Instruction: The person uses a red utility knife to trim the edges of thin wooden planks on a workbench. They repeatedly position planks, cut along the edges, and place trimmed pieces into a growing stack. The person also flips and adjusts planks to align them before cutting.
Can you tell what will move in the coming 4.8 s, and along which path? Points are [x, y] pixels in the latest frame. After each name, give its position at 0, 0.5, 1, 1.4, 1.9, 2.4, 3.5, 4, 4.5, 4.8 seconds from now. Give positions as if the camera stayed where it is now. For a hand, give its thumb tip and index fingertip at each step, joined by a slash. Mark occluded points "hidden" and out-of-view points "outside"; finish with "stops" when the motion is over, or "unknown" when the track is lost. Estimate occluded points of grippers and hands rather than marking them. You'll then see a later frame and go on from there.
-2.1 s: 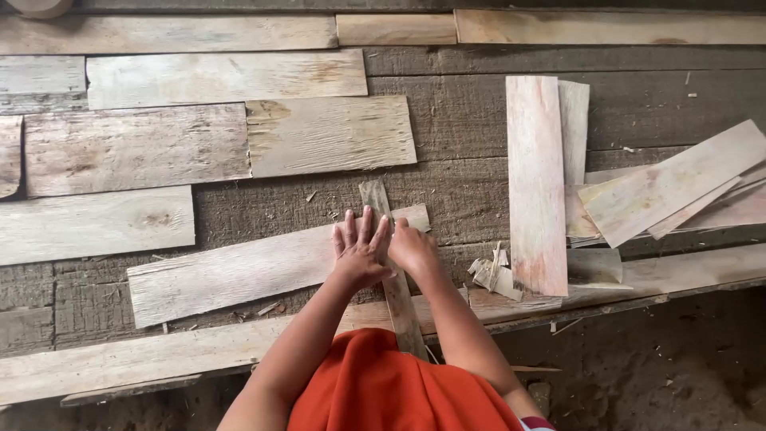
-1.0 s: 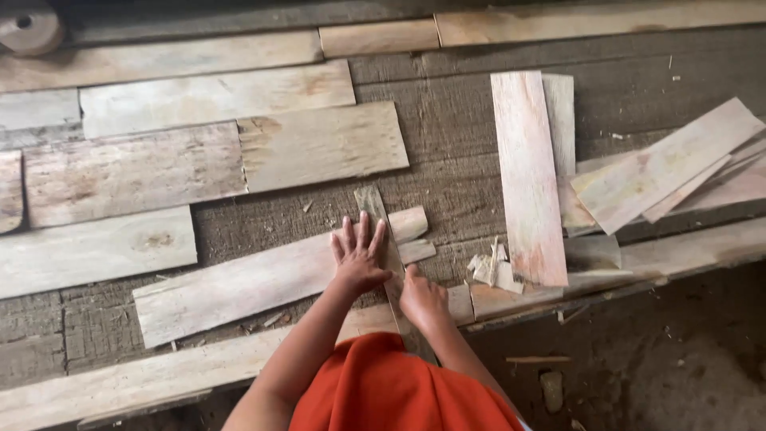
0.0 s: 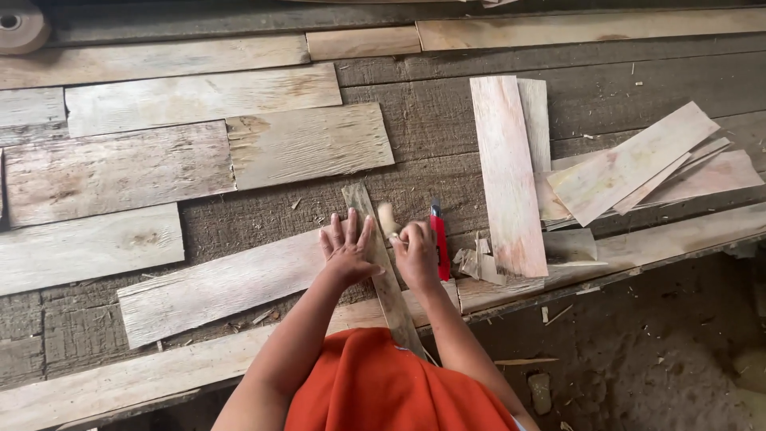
pale pinkish-white veneer plank: [245, 281] [245, 281] [245, 281] [255, 276] [288, 253] [325, 208] [303, 204] [297, 204] stops
narrow gray wooden straightedge: [384, 273] [385, 271] [403, 252] [421, 244] [338, 289] [346, 285] stops
small veneer offcut: [388, 220] [431, 246] [444, 261] stops
left hand: [385, 275]/[370, 220] [384, 276]/[370, 219] [359, 282]/[348, 220] [359, 267]/[357, 217] [389, 266]/[394, 202] [340, 258]/[347, 212] [287, 244]/[284, 209] [295, 237]/[283, 209] [298, 234]/[282, 208] [303, 228]/[284, 201]
right hand: [399, 242]/[408, 242] [429, 250]/[441, 225] [391, 280]/[403, 241] [404, 264]/[418, 232] [363, 286]/[365, 254] [379, 212]/[381, 213] [357, 206]/[366, 211] [351, 209]/[355, 226] [361, 195]/[383, 178] [372, 190]/[395, 176]

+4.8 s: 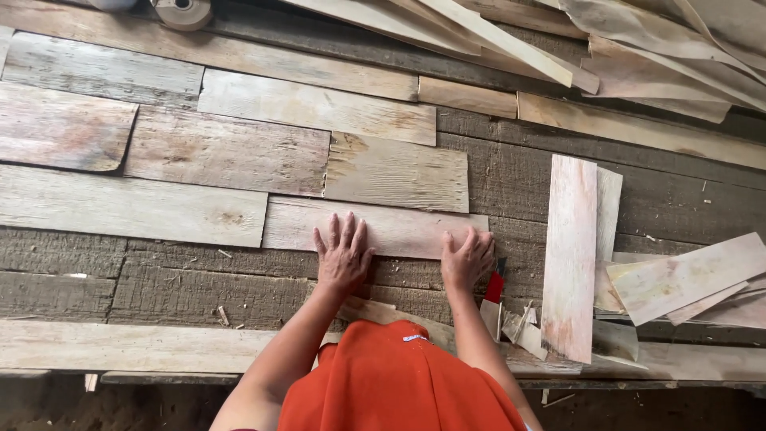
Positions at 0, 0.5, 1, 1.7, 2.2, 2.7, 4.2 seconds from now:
left hand: [374, 253]/[363, 223] [374, 251]/[364, 222] [379, 256]/[365, 222] [362, 245]/[351, 218] [359, 236]/[344, 210] [359, 237]/[348, 209] [370, 251]/[362, 224]
right hand: [446, 236]/[470, 229] [447, 238]/[470, 230] [448, 238]/[470, 231] [364, 254]/[372, 227] [363, 254]/[371, 226] [365, 253]/[373, 226] [410, 252]/[423, 233]

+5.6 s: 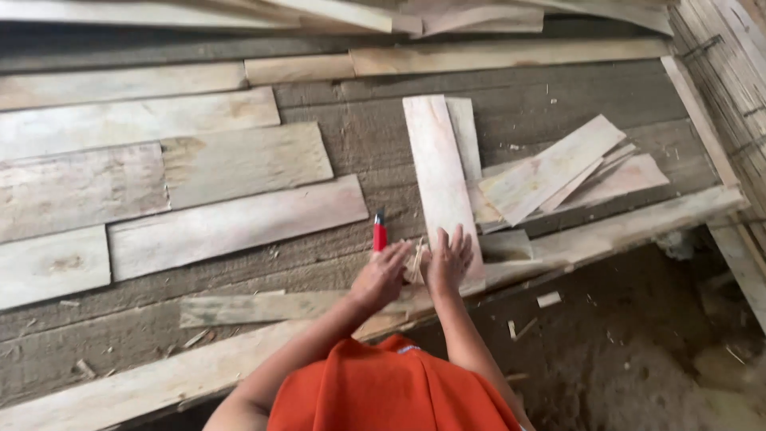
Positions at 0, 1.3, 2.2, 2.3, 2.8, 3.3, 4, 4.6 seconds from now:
pink veneer plank with a reddish-brown end: [442, 189] [442, 189] [442, 189] [442, 189] [442, 189] [429, 178] [429, 179] [363, 127]
red utility knife: [379, 238] [384, 236] [373, 230] [376, 222] [351, 258] [343, 272] stops
left hand: [403, 268]/[410, 242] [382, 244]/[383, 236] [367, 273]/[369, 258] [367, 284]/[367, 270] [353, 295]/[356, 281] [390, 257]/[394, 254] [419, 238]/[416, 239] [391, 183]/[381, 175]
right hand: [424, 251]/[437, 231] [401, 247]/[399, 231] [368, 243]/[374, 231] [365, 231]/[369, 219] [346, 269]/[336, 254] [410, 231]/[412, 219] [448, 203]/[456, 197] [448, 168]/[444, 163]

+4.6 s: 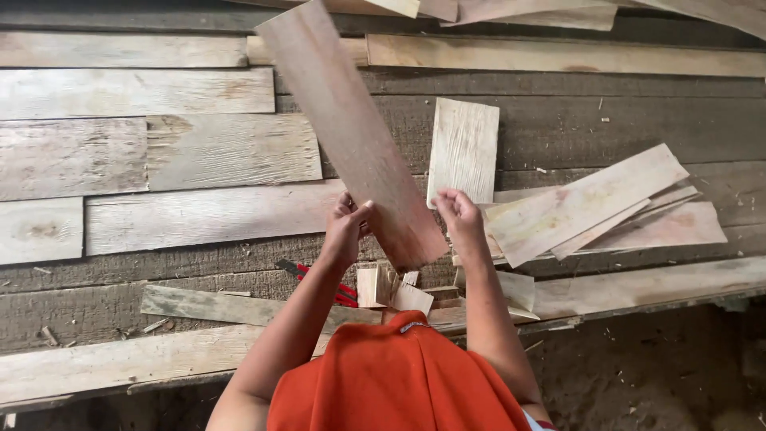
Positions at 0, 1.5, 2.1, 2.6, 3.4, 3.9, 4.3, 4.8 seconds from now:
pink veneer plank with a reddish-brown end: [352, 134] [255, 224] [222, 234] [263, 254] [272, 267] stops
narrow gray wooden straightedge: [257, 310] [255, 305] [368, 210] [426, 198] [379, 215] stops
red utility knife: [323, 284] [329, 315] [374, 275] [443, 250] [400, 255] [389, 275] [426, 253] [424, 244]
left hand: [373, 202]/[366, 190] [321, 247]/[317, 253] [314, 255]/[310, 256] [318, 264]/[318, 268] [365, 257]/[366, 235] [374, 262]/[375, 225] [387, 268]/[377, 225] [384, 267]/[376, 225]
right hand: [436, 200]/[435, 192] [324, 329]/[332, 306] [348, 272]/[356, 269] [421, 259]/[433, 254] [389, 273]/[400, 260] [379, 294]/[399, 281] [411, 260]/[417, 264] [416, 250]/[419, 256]

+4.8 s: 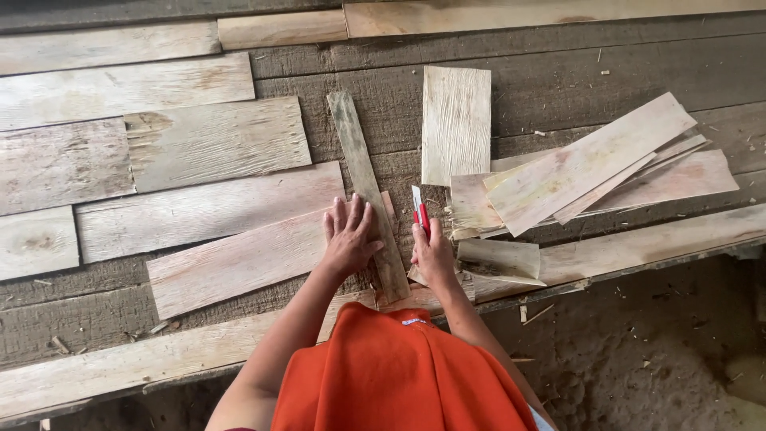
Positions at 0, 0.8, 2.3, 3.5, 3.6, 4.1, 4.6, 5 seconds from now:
red utility knife: [421, 220] [391, 214] [399, 221] [408, 264] [411, 269] [390, 213] [390, 212] [399, 246]
right hand: [413, 226]/[417, 233] [386, 232]/[392, 203] [395, 245]/[399, 212] [403, 285]/[404, 253] [408, 287]/[410, 254] [388, 229]/[388, 199] [384, 233]/[386, 205] [397, 264]/[398, 234]

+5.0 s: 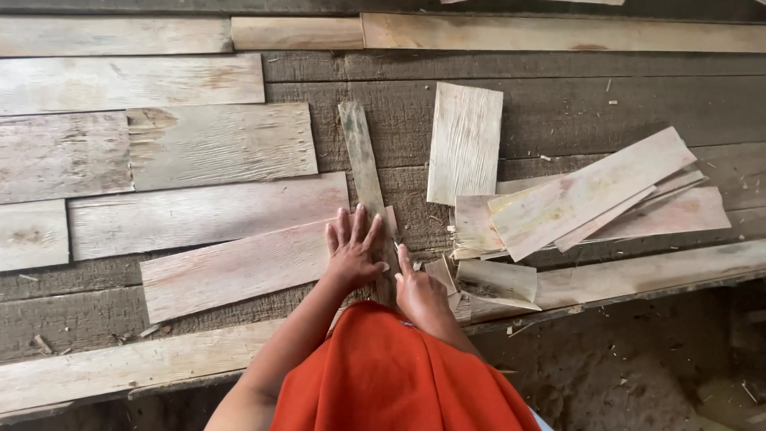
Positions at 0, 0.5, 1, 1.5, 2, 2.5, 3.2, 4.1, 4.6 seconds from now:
narrow gray wooden straightedge: [371, 207] [373, 211] [372, 208] [374, 206] [374, 208] [373, 209] [373, 211] [385, 196] [436, 198]
red utility knife: [401, 261] [403, 241] [395, 227] [397, 232] [410, 275] [394, 226] [407, 276] [447, 271] [447, 271]
left hand: [387, 269]/[380, 218] [388, 270]/[380, 218] [388, 269]/[380, 217] [389, 270]/[381, 218] [390, 270]/[381, 219] [388, 270]/[380, 218] [389, 271]/[380, 218] [369, 262]/[368, 212] [371, 228]/[383, 210]
right hand: [398, 280]/[400, 249] [398, 261]/[403, 229] [390, 243]/[394, 213] [391, 256]/[393, 226] [405, 293]/[408, 262] [389, 243]/[391, 215] [402, 292]/[404, 261] [399, 242]/[400, 228] [399, 223]/[401, 218]

